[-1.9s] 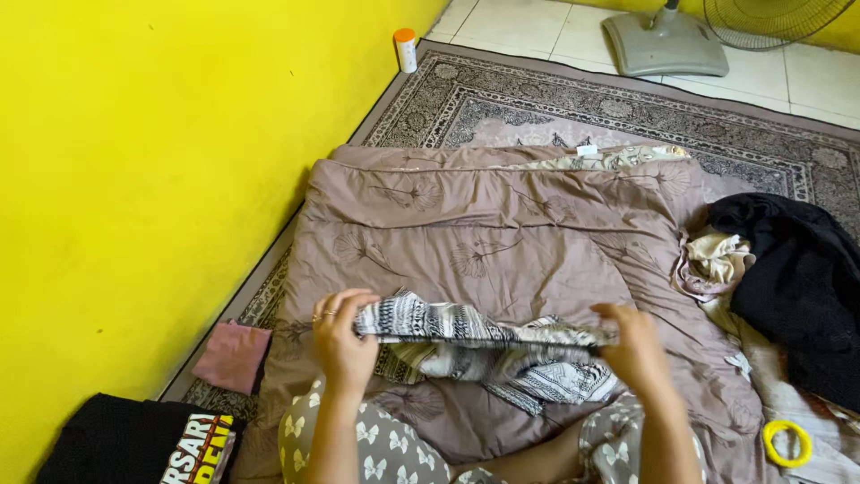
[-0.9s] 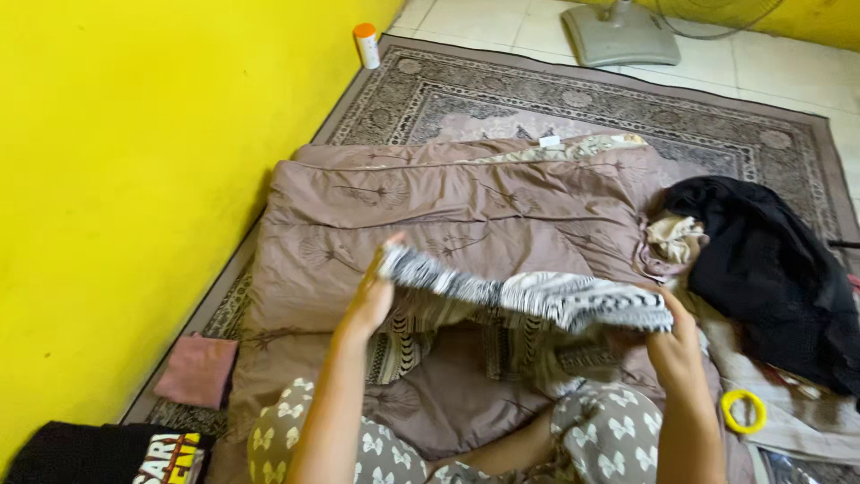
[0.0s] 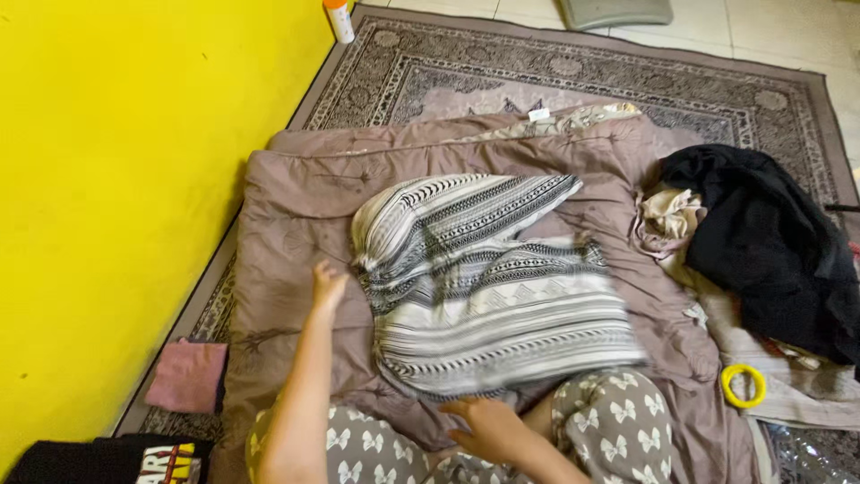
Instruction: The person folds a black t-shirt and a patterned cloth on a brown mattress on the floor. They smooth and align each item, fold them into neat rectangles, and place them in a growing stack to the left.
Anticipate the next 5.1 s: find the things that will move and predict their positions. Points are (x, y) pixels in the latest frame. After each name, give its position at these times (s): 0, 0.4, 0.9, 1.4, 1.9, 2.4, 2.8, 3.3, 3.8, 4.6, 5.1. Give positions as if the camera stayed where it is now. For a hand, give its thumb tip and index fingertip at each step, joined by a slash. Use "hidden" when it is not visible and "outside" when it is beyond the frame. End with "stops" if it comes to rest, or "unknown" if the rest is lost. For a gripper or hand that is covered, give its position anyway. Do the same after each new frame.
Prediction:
black and white patterned shorts: (484, 285) (478, 284) (476, 281) (487, 290) (496, 302) (484, 277) (461, 253) (461, 248) (480, 276) (475, 225) (476, 293)
left hand: (354, 273)/(336, 261) (382, 319)/(369, 320) (378, 317)/(375, 319) (362, 330)/(358, 322) (356, 362)/(361, 339) (347, 319)/(355, 319) (369, 318)/(354, 314) (369, 316)/(378, 318) (364, 327)/(376, 326) (295, 261)/(293, 240) (356, 331)/(349, 316)
right hand: (456, 434)/(444, 406) (537, 311)/(540, 299) (603, 294)/(607, 299) (682, 312)/(662, 310) (726, 332)/(706, 328) (635, 226)/(618, 227) (528, 249)/(540, 231) (512, 257)/(510, 263) (569, 269)/(556, 265) (659, 215)/(652, 208) (531, 332)/(538, 330)

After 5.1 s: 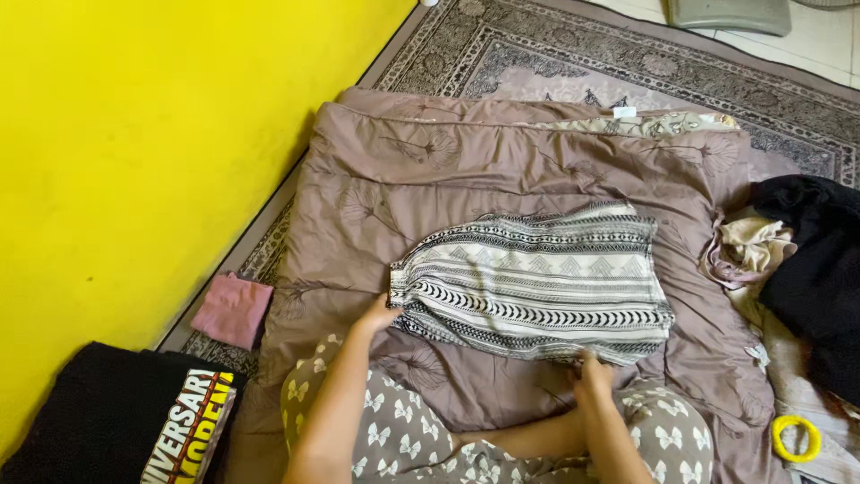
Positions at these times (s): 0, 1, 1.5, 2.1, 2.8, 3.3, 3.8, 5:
black and white patterned shorts: (535, 285) (538, 278) (529, 277) (532, 283) (523, 285) (511, 279) stops
left hand: (407, 299)/(401, 283) (405, 277)/(404, 275) (395, 257)/(384, 256) (408, 288)/(383, 267) (390, 273)/(376, 248) (420, 270)/(416, 260) (418, 244)/(419, 240) (431, 250)/(429, 237)
right hand: (588, 336)/(592, 335) (421, 274)/(415, 247) (405, 273)/(399, 257) (501, 352)/(492, 334) (508, 352)/(493, 337) (484, 269)/(476, 251) (496, 262)/(496, 243) (598, 252)/(608, 230)

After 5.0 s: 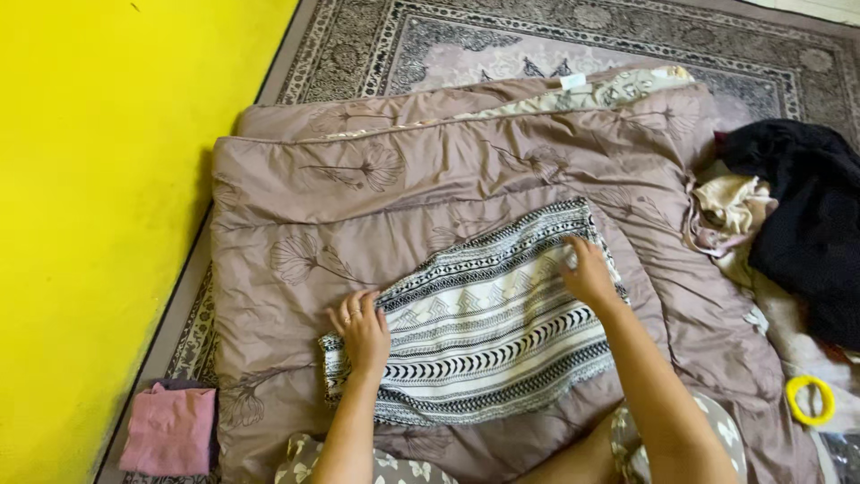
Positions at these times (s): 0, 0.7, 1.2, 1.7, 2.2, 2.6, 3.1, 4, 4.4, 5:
black and white patterned shorts: (477, 320) (484, 323) (479, 321) (489, 327) (490, 334) (493, 332) (493, 325) (491, 321) (484, 313) (487, 313)
left hand: (382, 311)/(375, 296) (500, 404)/(506, 384) (496, 409)/(496, 392) (491, 426)/(496, 395) (521, 421)/(546, 398) (533, 415)/(538, 404) (545, 419)/(549, 410) (517, 412)/(526, 397) (502, 366)/(501, 355) (524, 344)/(513, 331)
right hand: (562, 264)/(568, 239) (619, 302)/(608, 307) (596, 327)/(612, 309) (627, 342)/(644, 336) (586, 337)/(591, 316) (627, 349)/(641, 347) (624, 350)/(633, 331) (626, 364)/(622, 344) (630, 325)/(628, 318) (615, 300)/(627, 292)

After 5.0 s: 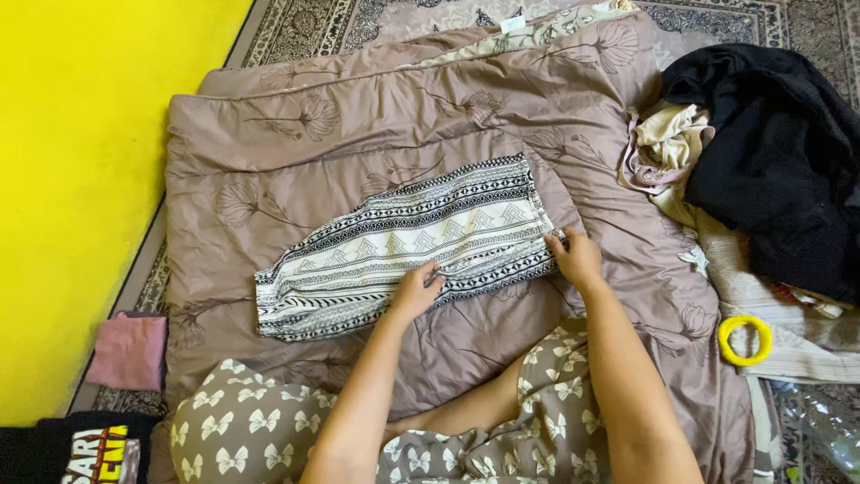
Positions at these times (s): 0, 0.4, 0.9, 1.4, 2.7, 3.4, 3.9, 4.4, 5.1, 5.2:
black and white patterned shorts: (414, 249) (416, 245) (414, 245) (412, 248) (414, 246) (412, 258) (412, 254) (400, 258) (397, 256) (391, 257)
left hand: (446, 276)/(439, 266) (447, 280)/(455, 271) (476, 296)/(473, 265) (450, 256)/(442, 256) (439, 288)/(436, 256) (298, 355)/(292, 332) (278, 326)/(278, 316) (256, 284)/(240, 284) (264, 287)/(241, 274) (310, 285)/(312, 272)
right hand: (545, 235)/(562, 228) (545, 238)/(561, 237) (544, 237)/(559, 233) (545, 230)/(557, 225) (501, 277)/(507, 238) (449, 299)/(455, 247) (355, 313)/(360, 302) (363, 337)/(350, 313) (369, 337)/(354, 317) (380, 334)/(368, 319)

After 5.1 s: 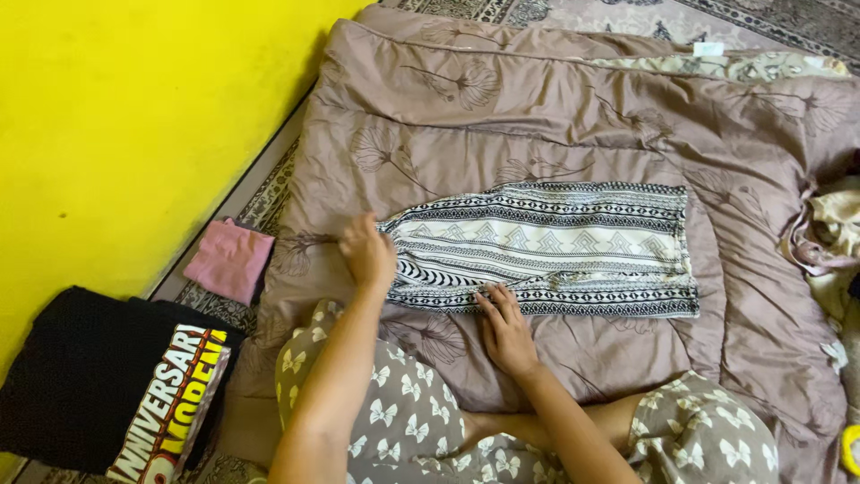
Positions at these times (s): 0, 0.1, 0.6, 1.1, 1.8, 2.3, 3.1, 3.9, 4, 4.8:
black and white patterned shorts: (537, 250) (533, 250) (527, 252) (534, 252) (536, 252) (530, 254) (556, 247) (538, 257) (529, 256) (484, 246)
left hand: (388, 237)/(373, 218) (438, 250)/(442, 238) (502, 326)/(514, 289) (591, 324)/(582, 280) (581, 311)/(589, 277) (571, 202)/(574, 189) (633, 253)/(629, 230) (566, 290)/(570, 270) (527, 276)/(543, 269) (482, 271)/(474, 242)
right hand: (486, 320)/(480, 295) (497, 320)/(491, 302) (555, 296)/(574, 282) (670, 293)/(703, 282) (676, 288)/(684, 281) (658, 292)/(685, 280) (666, 269)/(668, 257) (660, 275)/(668, 239) (629, 268)/(640, 228) (561, 280)/(582, 261)

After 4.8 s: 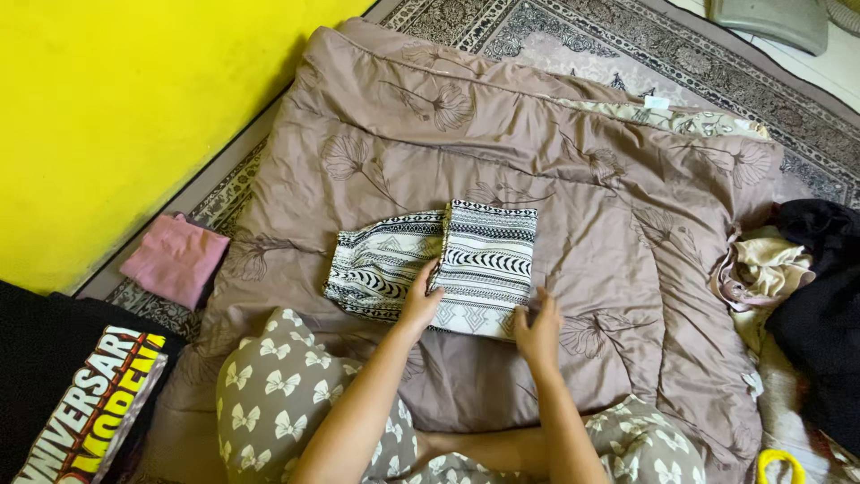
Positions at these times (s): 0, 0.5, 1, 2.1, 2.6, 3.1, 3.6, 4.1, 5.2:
left hand: (443, 294)/(437, 265) (454, 265)/(428, 233) (463, 221)/(445, 212) (483, 306)/(477, 268) (483, 306)/(475, 260) (470, 299)/(471, 273) (454, 308)/(447, 279) (448, 323)/(454, 317) (368, 278)/(350, 255)
right hand: (519, 308)/(540, 290) (514, 312)/(521, 312) (518, 321)/(512, 322) (488, 284)/(488, 253) (486, 247)/(488, 221) (473, 318)/(481, 286) (523, 329)/(542, 309) (527, 341)/(535, 326) (459, 353)/(462, 317)

